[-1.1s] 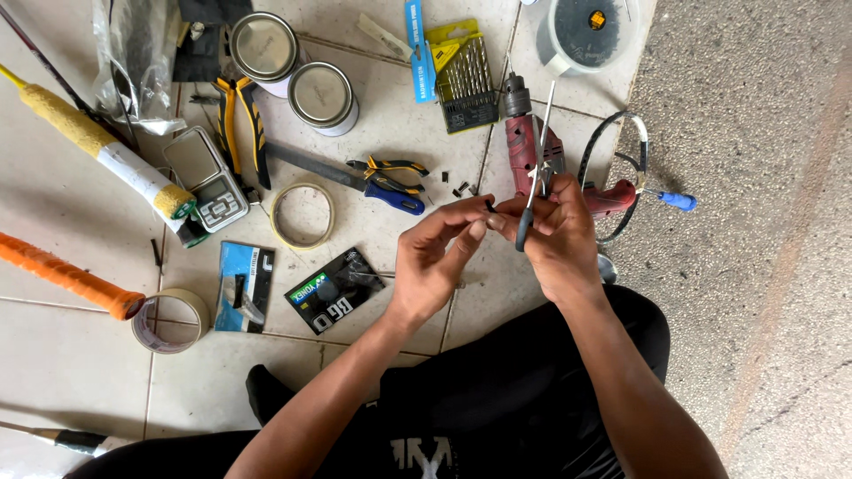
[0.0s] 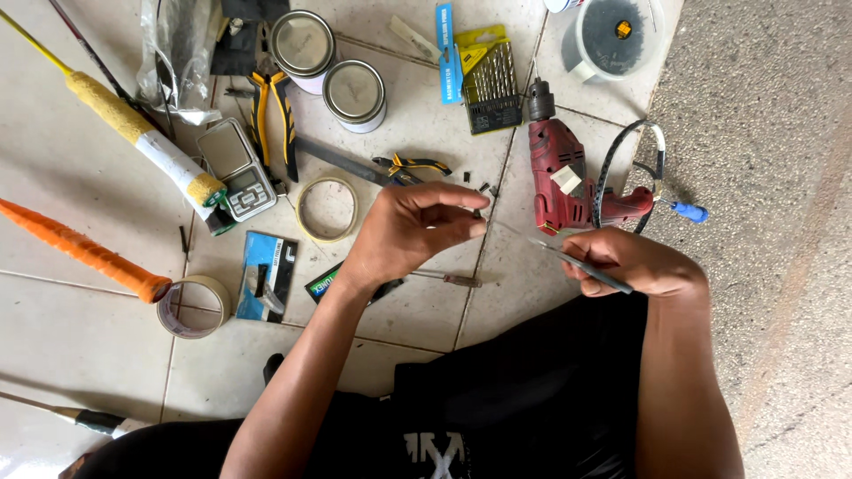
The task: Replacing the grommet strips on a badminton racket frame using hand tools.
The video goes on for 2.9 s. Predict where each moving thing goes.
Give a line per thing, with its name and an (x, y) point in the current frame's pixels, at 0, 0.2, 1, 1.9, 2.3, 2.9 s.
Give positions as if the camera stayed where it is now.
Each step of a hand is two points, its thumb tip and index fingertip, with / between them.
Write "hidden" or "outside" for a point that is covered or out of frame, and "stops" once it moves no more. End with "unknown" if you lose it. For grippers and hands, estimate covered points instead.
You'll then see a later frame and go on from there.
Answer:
small black grommet: (477, 214) (485, 226) hidden hidden hidden (468, 174)
left hand: (481, 231)/(485, 203) (487, 248)/(491, 221) (497, 260)/(503, 238) (476, 241)/(485, 209) (479, 238)/(482, 200) (471, 232)/(465, 176)
right hand: (569, 286)/(578, 281) (565, 297)/(569, 282) (554, 295)/(578, 277) (573, 295)/(597, 285) (577, 285)/(593, 279) (566, 273)/(586, 269)

